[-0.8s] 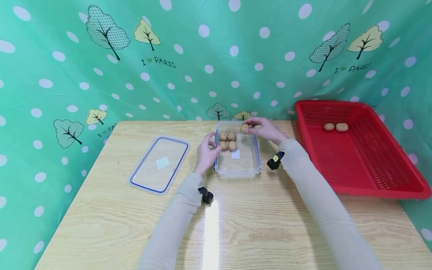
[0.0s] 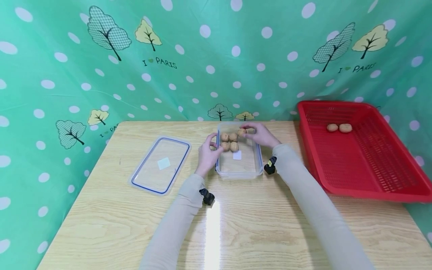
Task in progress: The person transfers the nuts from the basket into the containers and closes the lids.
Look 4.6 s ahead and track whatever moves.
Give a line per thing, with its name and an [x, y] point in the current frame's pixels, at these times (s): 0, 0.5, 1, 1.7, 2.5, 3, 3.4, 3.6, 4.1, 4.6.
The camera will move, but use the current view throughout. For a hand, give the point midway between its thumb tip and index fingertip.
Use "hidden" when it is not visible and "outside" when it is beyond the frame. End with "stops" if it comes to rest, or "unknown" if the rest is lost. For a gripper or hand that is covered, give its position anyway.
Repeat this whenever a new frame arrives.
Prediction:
walnut: [242, 133] [244, 140] [246, 144] stops
right hand: [240, 131] [240, 131] [246, 127] [251, 126] [276, 124] [296, 117] [314, 118] [319, 120] [327, 124] [337, 129]

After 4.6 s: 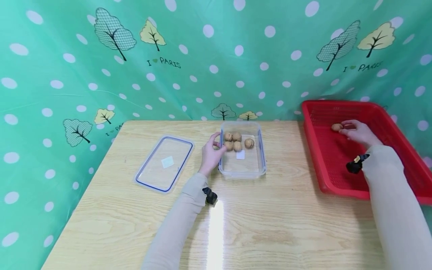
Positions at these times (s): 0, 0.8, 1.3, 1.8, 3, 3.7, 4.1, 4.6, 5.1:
walnut: hidden [349, 128] [345, 130] [337, 135] [322, 126] [317, 117] [300, 116] [274, 128] [263, 132]
right hand: [342, 128] [349, 126] [344, 127] [333, 132] [321, 124] [317, 116] [298, 114] [270, 125] [258, 130]

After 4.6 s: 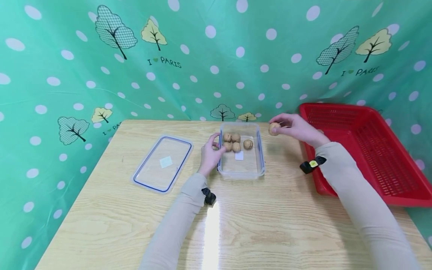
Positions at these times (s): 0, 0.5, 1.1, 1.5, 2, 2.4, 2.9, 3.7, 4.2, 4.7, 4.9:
walnut: [274, 129] [263, 133] [254, 136] [254, 133] [250, 133] stops
right hand: [270, 126] [258, 131] [249, 134] [248, 131] [246, 130] [250, 127] [253, 124] [269, 117] [288, 109] [307, 109] [312, 111]

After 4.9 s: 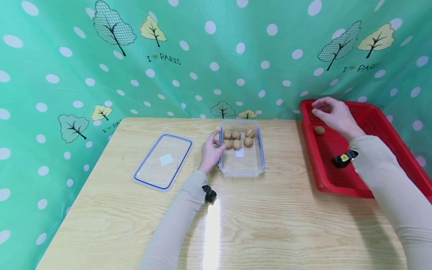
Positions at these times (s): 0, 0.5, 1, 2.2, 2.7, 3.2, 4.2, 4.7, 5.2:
walnut: [319, 130] [319, 130] [317, 130] [316, 134] [316, 131] [319, 125] [310, 116] [292, 119] [272, 128]
right hand: [313, 108] [314, 118] [315, 122] [313, 132] [314, 129] [318, 124] [309, 116] [291, 119] [270, 127]

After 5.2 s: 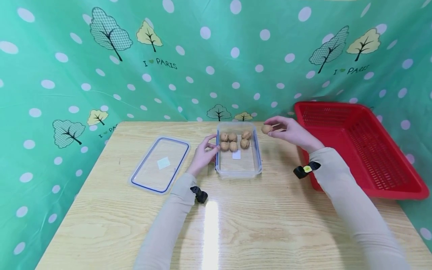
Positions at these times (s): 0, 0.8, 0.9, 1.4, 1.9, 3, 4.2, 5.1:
walnut: [267, 129] [240, 141] [237, 142] [228, 146] [226, 149] [227, 154] hidden [228, 155]
left hand: [216, 141] [216, 141] [216, 141] [216, 141] [215, 141] [206, 145] [173, 148] [138, 151]
right hand: [265, 129] [239, 141] [236, 142] [227, 146] [223, 149] [219, 149] [193, 157] [180, 167]

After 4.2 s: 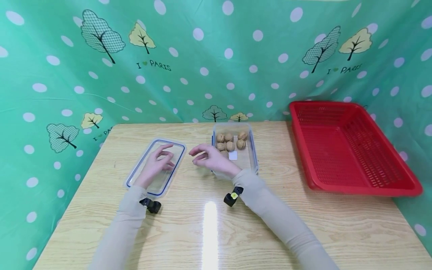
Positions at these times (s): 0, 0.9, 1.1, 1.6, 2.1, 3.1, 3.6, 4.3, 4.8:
clear lid with blue trim: [156, 168] [156, 168] [156, 168] [156, 168] [158, 167] [164, 156] [176, 153] [197, 136] [196, 120]
left hand: [168, 150] [133, 153] [127, 153] [131, 157] [134, 162] [139, 153] [151, 148] [170, 135] [172, 122]
right hand: [189, 159] [175, 169] [174, 169] [174, 167] [176, 164] [183, 150] [199, 146] [221, 133] [223, 128]

